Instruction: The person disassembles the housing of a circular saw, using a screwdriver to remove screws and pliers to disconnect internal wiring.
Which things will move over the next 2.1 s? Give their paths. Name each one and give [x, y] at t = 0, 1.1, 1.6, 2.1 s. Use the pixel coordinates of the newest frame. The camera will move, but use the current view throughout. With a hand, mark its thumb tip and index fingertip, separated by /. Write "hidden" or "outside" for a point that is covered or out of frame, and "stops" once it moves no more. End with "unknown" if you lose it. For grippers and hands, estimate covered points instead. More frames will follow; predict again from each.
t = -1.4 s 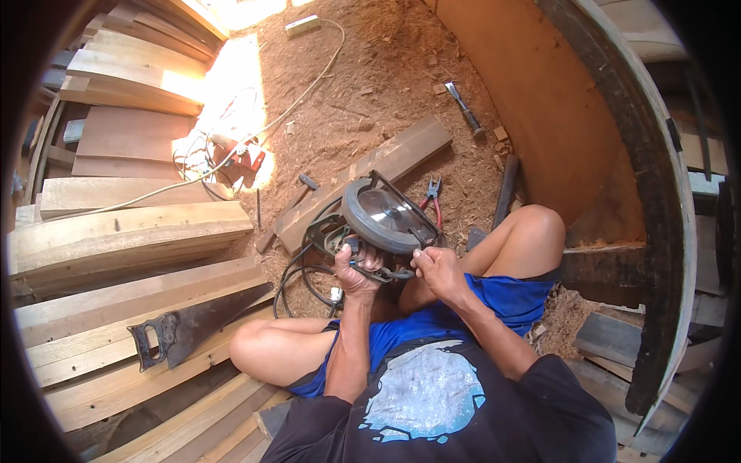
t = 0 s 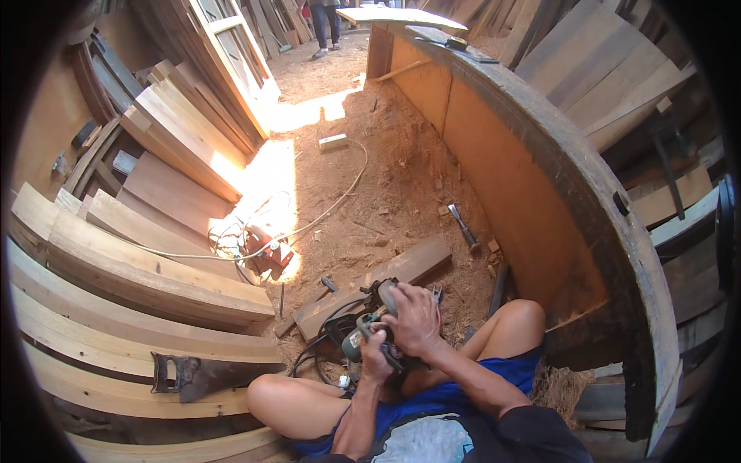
circular saw: [376, 324] [390, 335] [387, 344] [374, 361]
left hand: [378, 331]/[383, 325] [374, 325]/[378, 331] [373, 335]/[376, 341] [373, 340]/[381, 342]
right hand: [386, 315]/[395, 286] [425, 338]/[429, 348] [413, 320]/[417, 316] [313, 321]/[306, 309]

